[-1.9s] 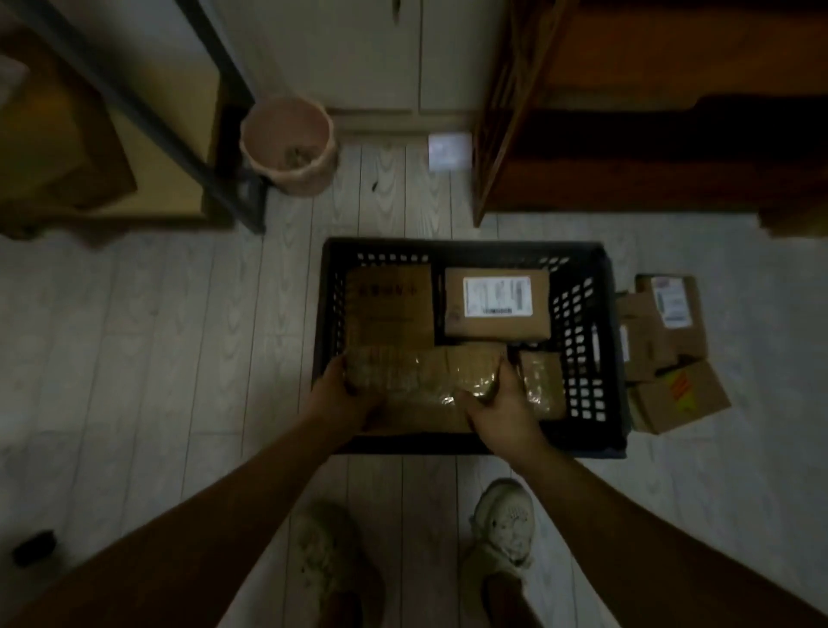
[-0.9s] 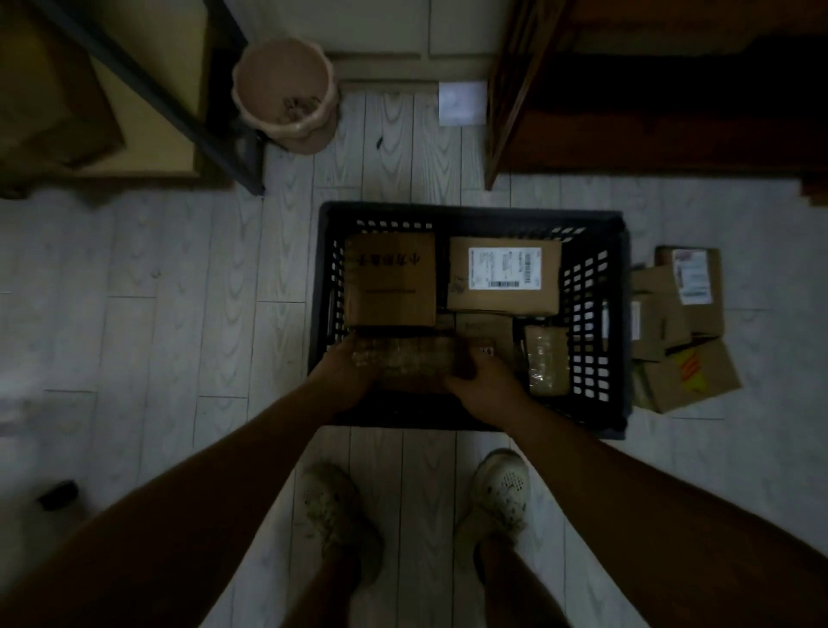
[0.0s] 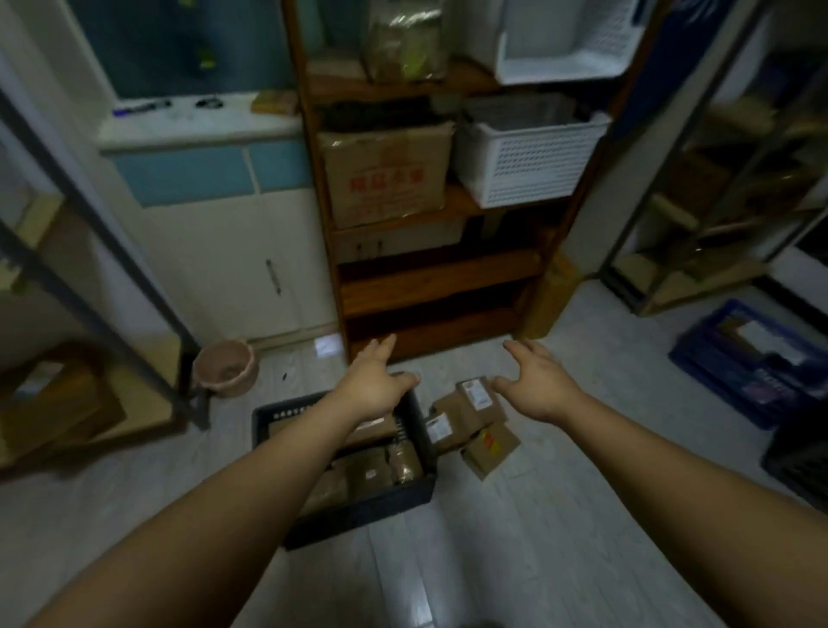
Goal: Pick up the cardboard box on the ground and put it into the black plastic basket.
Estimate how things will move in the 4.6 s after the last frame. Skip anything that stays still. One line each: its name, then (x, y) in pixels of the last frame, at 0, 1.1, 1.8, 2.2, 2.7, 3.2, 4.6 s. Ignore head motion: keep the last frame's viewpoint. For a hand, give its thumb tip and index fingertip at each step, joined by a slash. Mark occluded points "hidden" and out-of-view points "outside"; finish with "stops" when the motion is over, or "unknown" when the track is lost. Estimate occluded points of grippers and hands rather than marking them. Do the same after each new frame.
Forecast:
cardboard box with yellow and red tape: (490, 448) (490, 448) (490, 448) (491, 445) (493, 420) (489, 375) (665, 185)
left hand: (420, 370)/(392, 328) (603, 326)/(567, 310) (523, 410)/(495, 409) (490, 445)/(464, 449) (491, 421)/(472, 427) (482, 379)/(462, 376) (664, 183)/(598, 160)
right hand: (486, 372)/(507, 335) (687, 342)/(691, 319) (553, 394)/(543, 376) (504, 438)/(499, 423) (499, 410)/(497, 400) (498, 367)/(497, 349) (687, 172)/(662, 139)

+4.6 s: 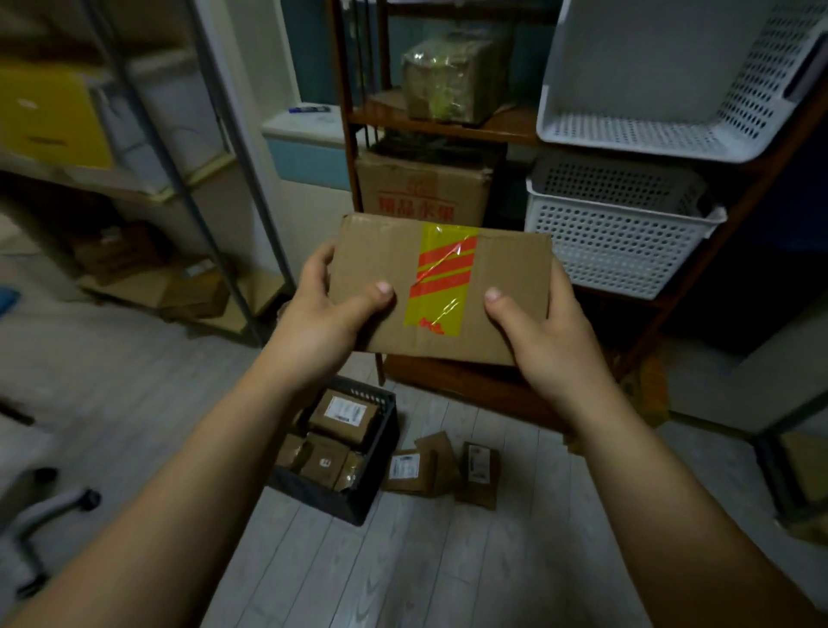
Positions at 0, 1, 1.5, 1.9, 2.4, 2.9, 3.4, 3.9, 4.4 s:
cardboard box with yellow and red tape: (440, 287) (132, 290) (227, 293) (270, 363) (316, 442) (330, 446) stops
left hand: (387, 277)/(340, 225) (86, 282)/(74, 247) (199, 281)/(196, 264) (250, 360)/(261, 344) (296, 441)/(301, 428) (313, 451)/(314, 428) (279, 420)/(286, 406) (225, 378)/(240, 365) (250, 369)/(272, 329)
right hand: (488, 285)/(528, 239) (155, 286)/(221, 256) (247, 293)/(287, 285) (273, 357)/(305, 365) (319, 446)/(354, 440) (338, 454)/(365, 443) (321, 424)/(342, 424) (284, 386)/(303, 401) (321, 409)/(376, 396)

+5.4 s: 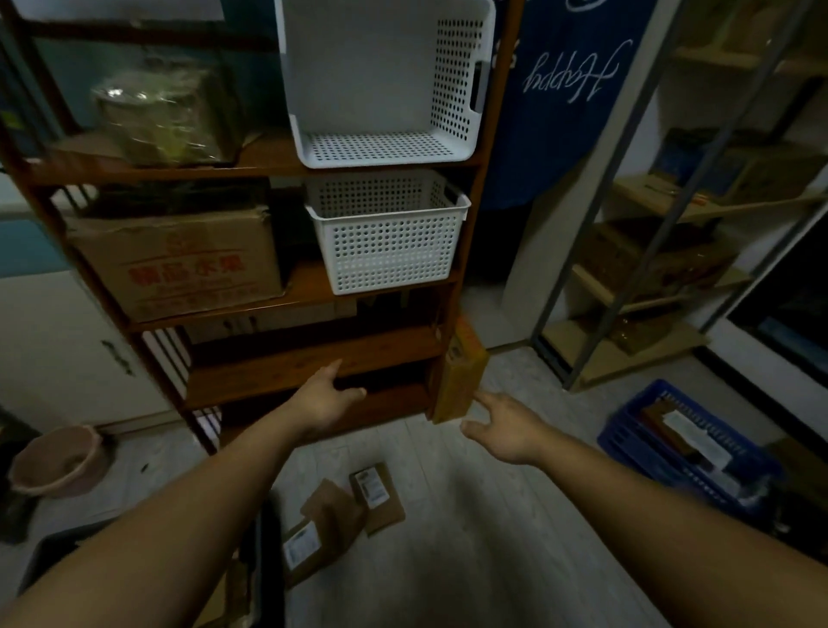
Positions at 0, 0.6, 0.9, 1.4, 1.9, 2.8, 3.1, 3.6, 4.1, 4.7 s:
flat cardboard box with white shipping label: (307, 545) (307, 545) (307, 545) (319, 534) (316, 544) (334, 497) (320, 451) (325, 419) (312, 347) (294, 352)
left hand: (365, 387)/(335, 355) (340, 413)/(305, 411) (360, 465)/(346, 459) (344, 512)/(319, 513) (335, 516)/(321, 508) (325, 497)/(312, 479) (306, 459)/(295, 454) (320, 444)/(299, 426) (296, 381)/(271, 357) (205, 419)/(159, 368)
right hand: (458, 418)/(467, 387) (422, 396)/(423, 379) (417, 415)/(415, 402) (366, 502)/(364, 492) (343, 512)/(341, 488) (334, 460)/(333, 443) (337, 452)/(336, 427) (347, 423)/(347, 398) (345, 348)/(348, 312) (347, 275)/(363, 229)

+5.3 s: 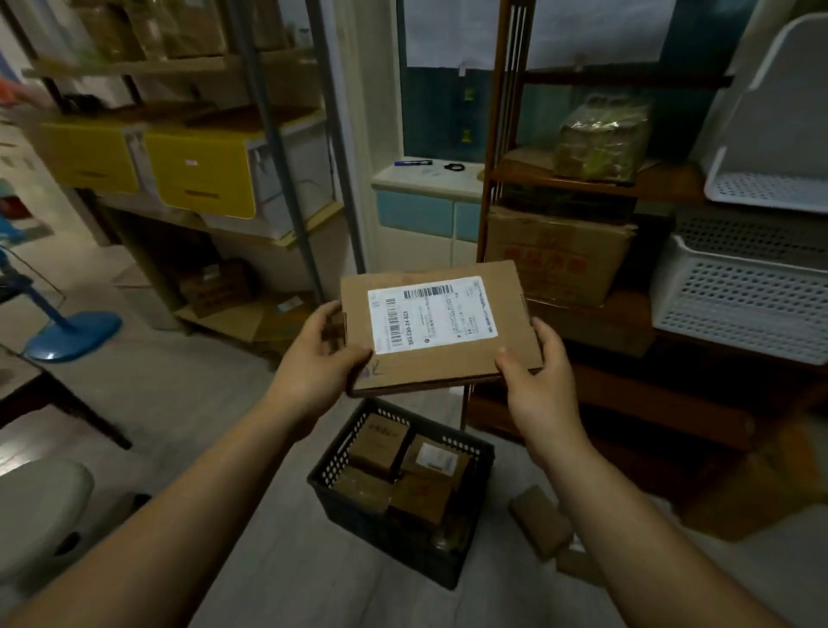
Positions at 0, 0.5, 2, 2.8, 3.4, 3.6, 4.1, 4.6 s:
flat cardboard box with white shipping label: (437, 326) (406, 320) (363, 482) stops
left hand: (367, 342)/(343, 295) (339, 309)/(338, 281) (343, 473)/(347, 468) (340, 473)/(345, 471) (343, 457)/(345, 462) (337, 421)/(339, 419) (362, 378)/(373, 366) (477, 382)/(488, 353)
right hand: (500, 344)/(531, 309) (435, 342)/(469, 313) (367, 495)/(380, 486) (359, 493)/(370, 490) (376, 478)/(382, 482) (387, 451)/(395, 464) (427, 426)/(455, 429) (546, 432)/(590, 425)

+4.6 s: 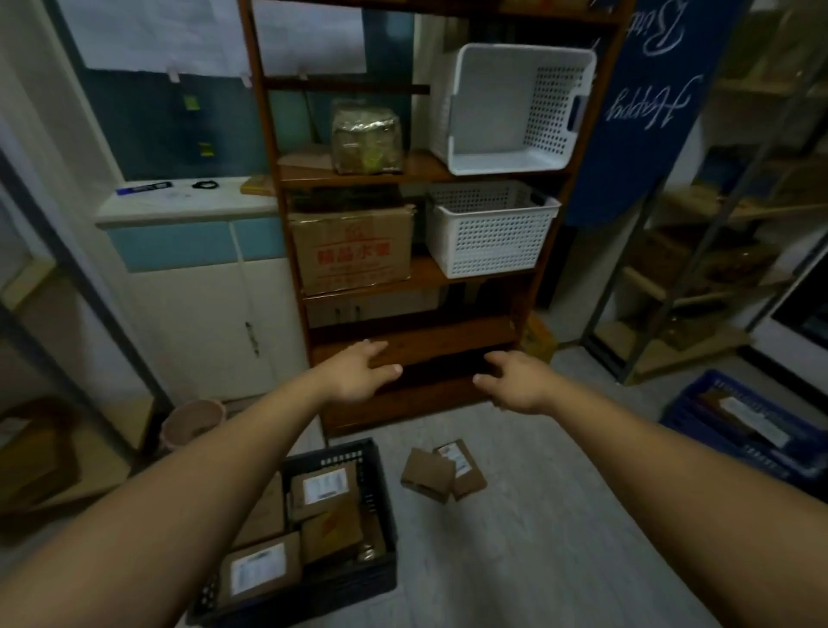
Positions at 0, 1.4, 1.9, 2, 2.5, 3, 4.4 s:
plain flat cardboard box: (428, 473) (428, 473) (429, 473) (428, 471) (424, 413) (428, 395) (386, 290)
left hand: (403, 363)/(388, 338) (450, 431)/(432, 432) (433, 476)/(421, 483) (432, 472)/(427, 475) (423, 422)/(414, 413) (430, 409)/(414, 393) (378, 330)/(346, 316)
right hand: (466, 373)/(481, 354) (481, 416)/(479, 412) (436, 467)/(434, 463) (435, 466)/(435, 464) (432, 414)/(429, 403) (435, 400)/(435, 383) (430, 287)/(429, 281)

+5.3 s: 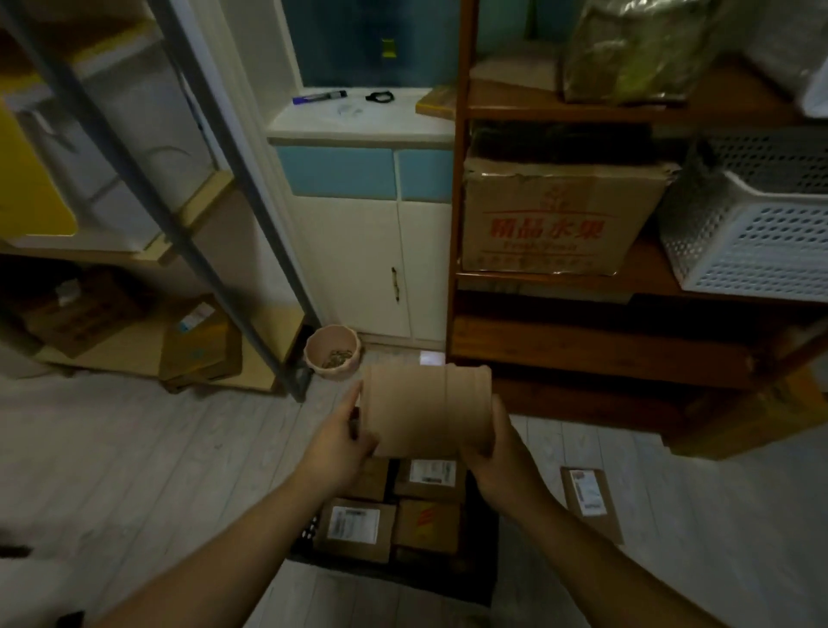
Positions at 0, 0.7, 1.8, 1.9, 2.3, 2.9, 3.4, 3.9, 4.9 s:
plain flat cardboard box: (426, 409) (441, 462) (442, 466) (443, 462) (451, 470) (455, 473) (455, 473) (455, 473) hidden
left hand: (377, 434)/(363, 371) (417, 476)/(416, 446) (427, 493)/(437, 445) (426, 485)/(438, 439) (439, 496)/(450, 449) (418, 468)/(406, 428) (476, 506)/(468, 424) outside outside
right hand: (453, 438)/(481, 383) (456, 480)/(471, 452) (445, 466)/(459, 440) (448, 461)/(463, 438) (460, 477)/(475, 454) (480, 473)/(502, 450) (596, 545)/(638, 496) outside outside

